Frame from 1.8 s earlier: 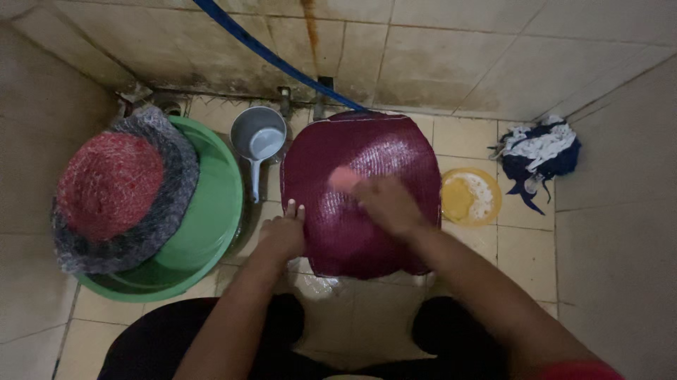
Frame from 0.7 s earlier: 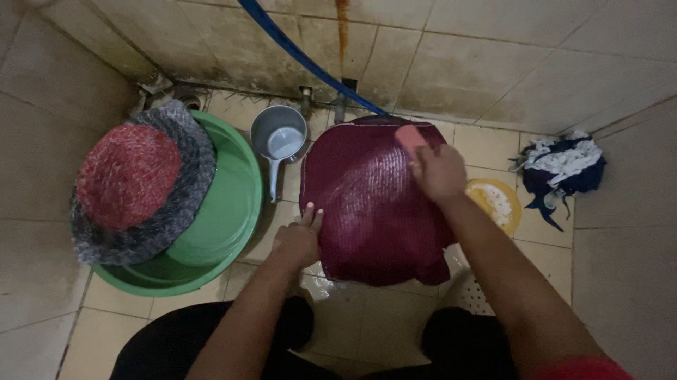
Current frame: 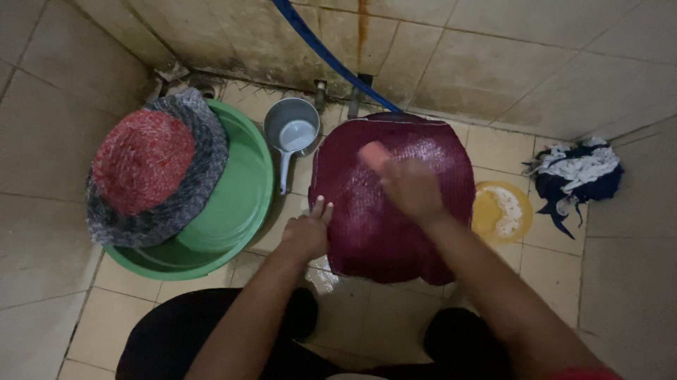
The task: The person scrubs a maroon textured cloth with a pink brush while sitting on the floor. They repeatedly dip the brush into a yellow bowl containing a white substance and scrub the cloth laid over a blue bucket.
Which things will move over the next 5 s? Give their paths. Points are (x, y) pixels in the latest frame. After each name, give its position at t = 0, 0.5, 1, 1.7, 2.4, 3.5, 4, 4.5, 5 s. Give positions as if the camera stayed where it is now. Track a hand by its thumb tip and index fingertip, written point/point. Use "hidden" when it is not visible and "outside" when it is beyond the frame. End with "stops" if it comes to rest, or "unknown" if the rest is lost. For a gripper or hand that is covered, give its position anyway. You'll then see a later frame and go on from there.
pink scrub brush: (378, 159) (435, 143) (406, 166) (455, 181) (451, 181) (373, 174) (340, 192) (374, 173) (524, 186)
left hand: (334, 244)/(329, 203) (333, 245)/(329, 205) (325, 238)/(329, 206) (326, 236)/(327, 206) (326, 232)/(328, 210) (325, 245)/(330, 208) (327, 246)/(331, 209) (327, 242)/(330, 209) (334, 231)/(325, 211)
right hand: (384, 174)/(390, 176) (428, 166)/(439, 150) (415, 181)/(418, 177) (461, 185)/(461, 209) (457, 191)/(462, 190) (384, 186)/(379, 182) (351, 194)/(350, 191) (385, 184)/(387, 188) (518, 200)/(527, 188)

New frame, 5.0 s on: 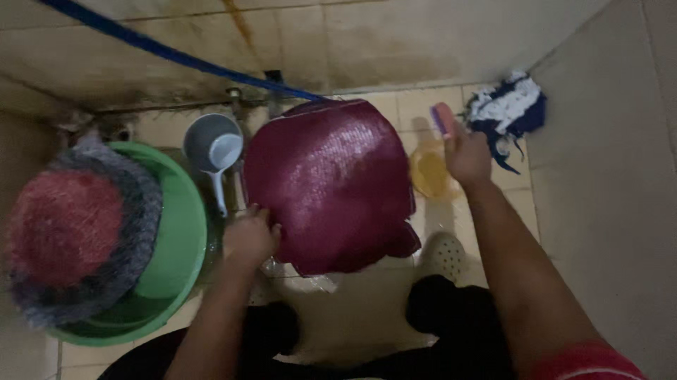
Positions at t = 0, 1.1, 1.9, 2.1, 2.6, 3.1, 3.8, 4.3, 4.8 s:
pink scrub brush: (444, 121) (440, 119) (323, 108) (265, 176) (298, 131) (338, 103) (337, 109) (320, 113) (277, 181)
left hand: (279, 227)/(265, 210) (289, 233)/(272, 200) (284, 241)/(268, 201) stops
right hand: (443, 137)/(449, 123) (451, 120)/(449, 133) (329, 129)/(330, 112) (282, 180)/(288, 175) (309, 151)/(314, 139) (342, 113)/(355, 116) (345, 111)/(357, 123) (331, 124)/(330, 115) (292, 184)/(304, 188)

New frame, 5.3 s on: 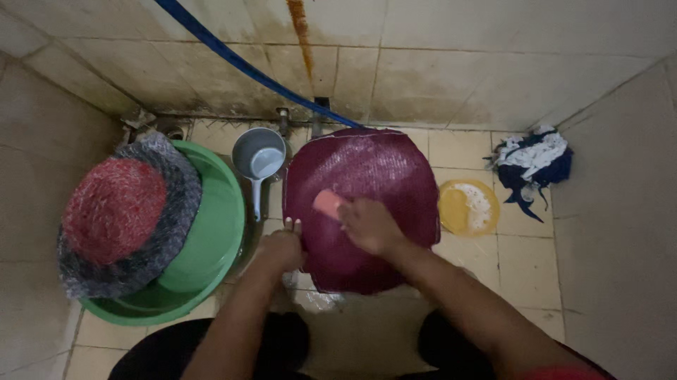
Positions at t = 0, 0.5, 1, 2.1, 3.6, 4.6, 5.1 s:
pink scrub brush: (332, 206) (388, 196) (411, 175) (323, 162) (396, 144) (331, 207) (405, 165)
left hand: (304, 256)/(296, 219) (295, 257)/(291, 220) (297, 256)/(294, 221) (305, 260)/(299, 222) (306, 257)/(295, 221) (300, 223)/(280, 206) (299, 219)/(287, 215)
right hand: (345, 215)/(347, 210) (394, 218)/(400, 208) (414, 194)/(415, 182) (338, 175)/(338, 175) (394, 163)/(406, 153) (346, 221)/(344, 207) (412, 178)/(412, 176)

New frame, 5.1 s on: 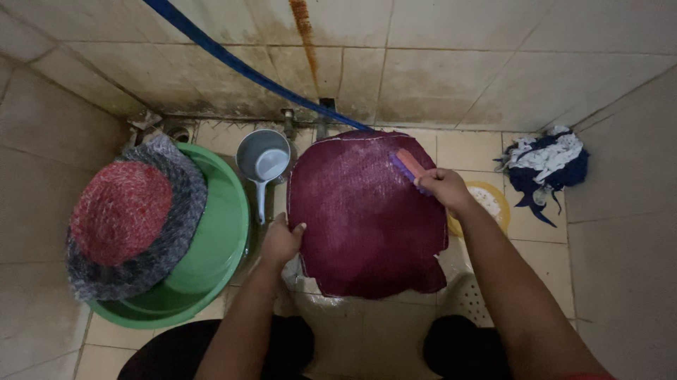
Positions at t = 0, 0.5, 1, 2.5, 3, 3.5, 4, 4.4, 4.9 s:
pink scrub brush: (410, 169) (391, 175) (324, 208) (359, 190) (337, 237) (375, 207) (408, 191) (359, 224) (338, 231)
left hand: (303, 223)/(290, 219) (285, 245)/(278, 245) (300, 246)/(295, 214) (303, 256)/(295, 215) (302, 255)/(294, 214) (302, 253)/(293, 213) (301, 250)/(292, 212) (308, 242)/(292, 212) (306, 250)/(293, 215)
right hand: (417, 182)/(417, 180) (407, 189)/(406, 183) (335, 226)/(338, 203) (366, 205)/(381, 196) (351, 255)/(340, 232) (386, 223)/(374, 207) (414, 215)/(420, 197) (372, 234)/(375, 229) (354, 247)/(357, 229)

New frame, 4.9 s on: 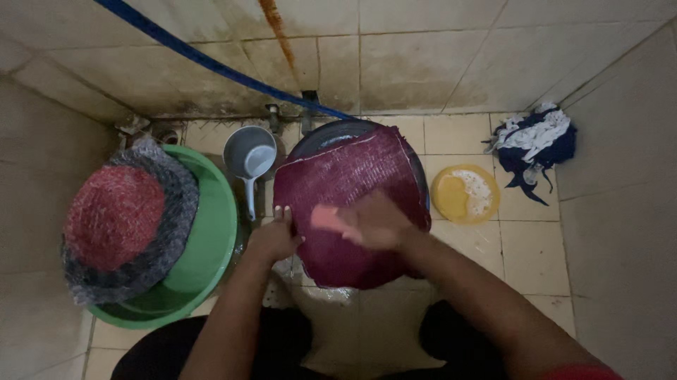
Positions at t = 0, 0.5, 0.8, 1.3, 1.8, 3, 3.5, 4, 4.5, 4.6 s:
pink scrub brush: (331, 218) (368, 157) (337, 188) (348, 161) (362, 149) (370, 134) (348, 220) (336, 250) (387, 193) (364, 212)
right hand: (348, 233)/(350, 215) (376, 181)/(385, 163) (356, 205)/(362, 197) (357, 180)/(360, 159) (368, 167)/(376, 158) (368, 154)/(378, 137) (356, 231)/(370, 204) (347, 255)/(324, 237) (400, 215)/(380, 191) (372, 222)/(369, 211)

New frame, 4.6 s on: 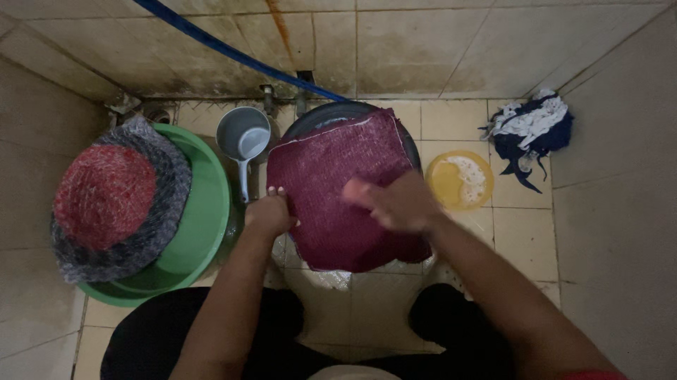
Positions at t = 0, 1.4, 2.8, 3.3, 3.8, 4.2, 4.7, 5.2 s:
pink scrub brush: (362, 193) (328, 214) (326, 201) (314, 207) (369, 149) (360, 154) (373, 230) (356, 228)
right hand: (370, 203)/(368, 193) (343, 232)/(332, 202) (337, 215)/(337, 191) (327, 225)/(322, 199) (371, 171)/(377, 149) (365, 172)/(368, 160) (382, 247)/(370, 219) (369, 232)/(366, 216)

